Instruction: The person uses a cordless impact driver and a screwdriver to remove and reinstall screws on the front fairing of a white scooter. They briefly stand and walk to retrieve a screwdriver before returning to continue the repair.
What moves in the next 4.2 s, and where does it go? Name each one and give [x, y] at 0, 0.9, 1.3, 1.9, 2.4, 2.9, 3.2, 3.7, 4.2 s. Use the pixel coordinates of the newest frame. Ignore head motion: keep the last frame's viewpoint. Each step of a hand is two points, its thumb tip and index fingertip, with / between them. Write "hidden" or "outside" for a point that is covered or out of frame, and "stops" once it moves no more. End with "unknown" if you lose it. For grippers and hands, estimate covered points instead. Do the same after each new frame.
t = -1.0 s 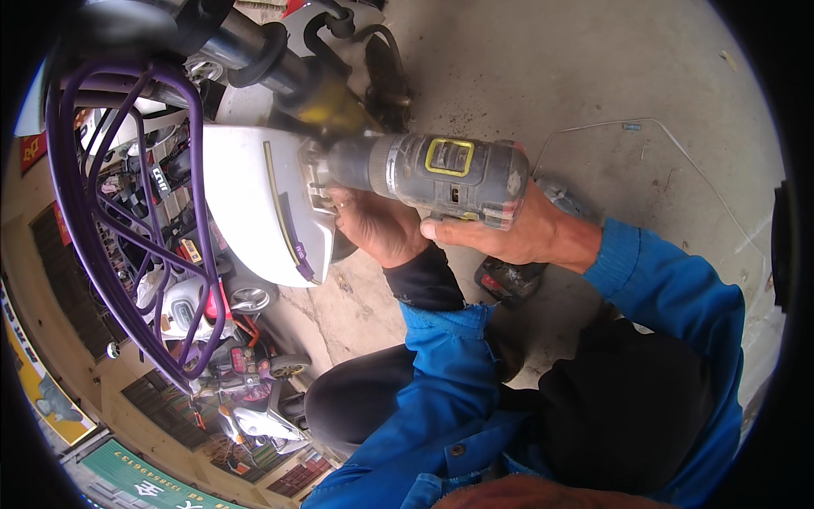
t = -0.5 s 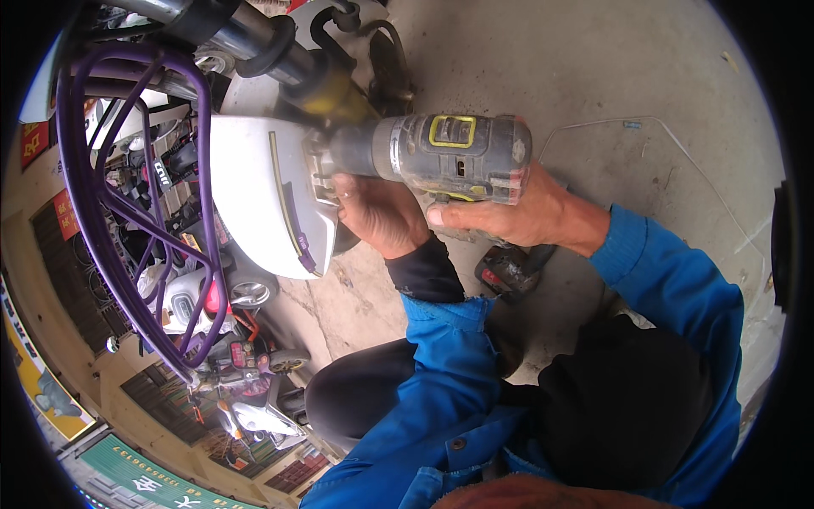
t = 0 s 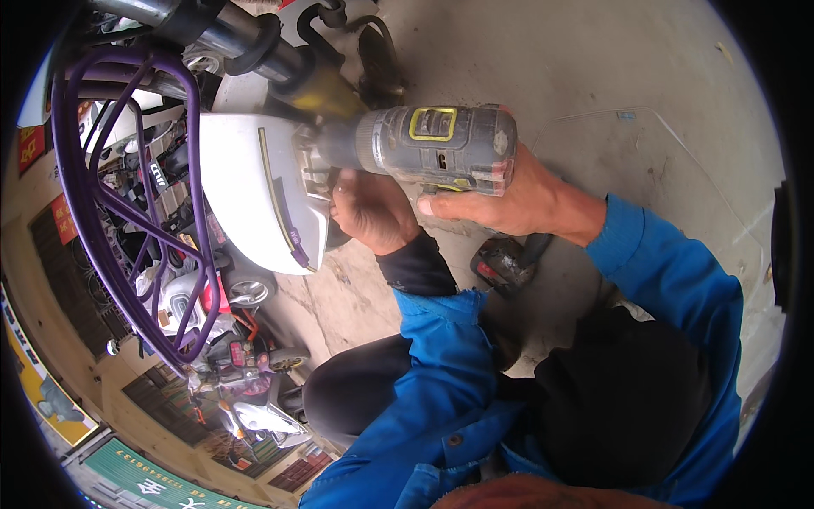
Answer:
grey and lime-green cordless drill: [426, 144] [437, 147] [415, 163] [418, 169] [418, 177] [420, 169] [418, 160] [421, 154] [417, 161]
left hand: [334, 176]/[329, 144] [332, 172]/[316, 143] [331, 175]/[329, 138] [337, 168]/[331, 143] [341, 166]/[334, 142] [347, 161]/[332, 140] stops
right hand: [429, 208]/[417, 147] [436, 213]/[428, 161] [427, 216]/[418, 188] [427, 220]/[422, 182] [435, 229]/[415, 170] [435, 217]/[416, 166] [430, 215]/[414, 170] [415, 219]/[415, 180] [424, 213]/[416, 174]

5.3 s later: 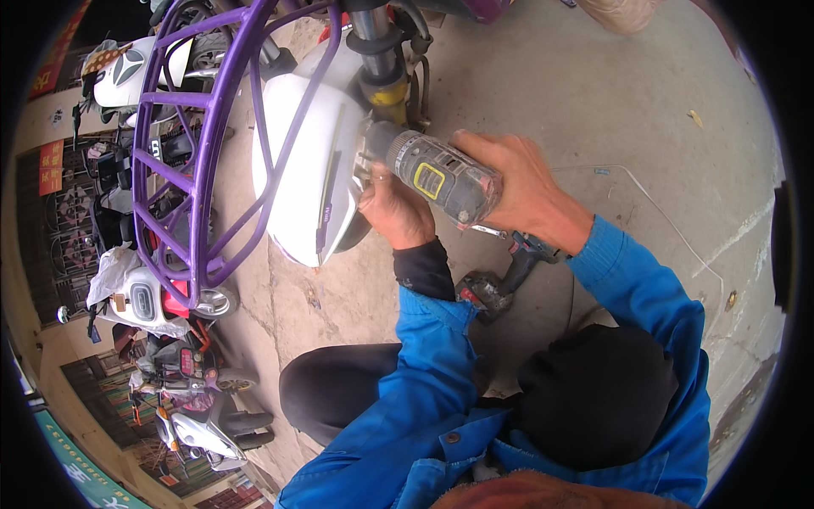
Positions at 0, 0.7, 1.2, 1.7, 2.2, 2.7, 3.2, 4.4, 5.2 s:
grey and lime-green cordless drill: [432, 176] [399, 204] [394, 213] [447, 143] [570, 166] [592, 173] [596, 185] stops
thin black zip tie: [571, 303] [571, 303] [571, 303] [571, 303] [571, 303] [571, 303] [571, 303] [558, 205] [466, 151]
left hand: [369, 161]/[368, 145] [393, 162]/[398, 154] [394, 161]/[392, 149] [383, 158]/[366, 139] [373, 168]/[348, 138] [374, 176]/[359, 136] [390, 196]/[381, 184] [520, 242]/[526, 243] [398, 184]/[405, 179]
right hand: [452, 210]/[463, 162] [408, 240]/[423, 193] [417, 243]/[441, 198] [458, 190]/[449, 147] [576, 194]/[575, 143] [612, 198]/[607, 162] [528, 212]/[525, 206] [584, 172]/[580, 172] [492, 161]/[492, 155]

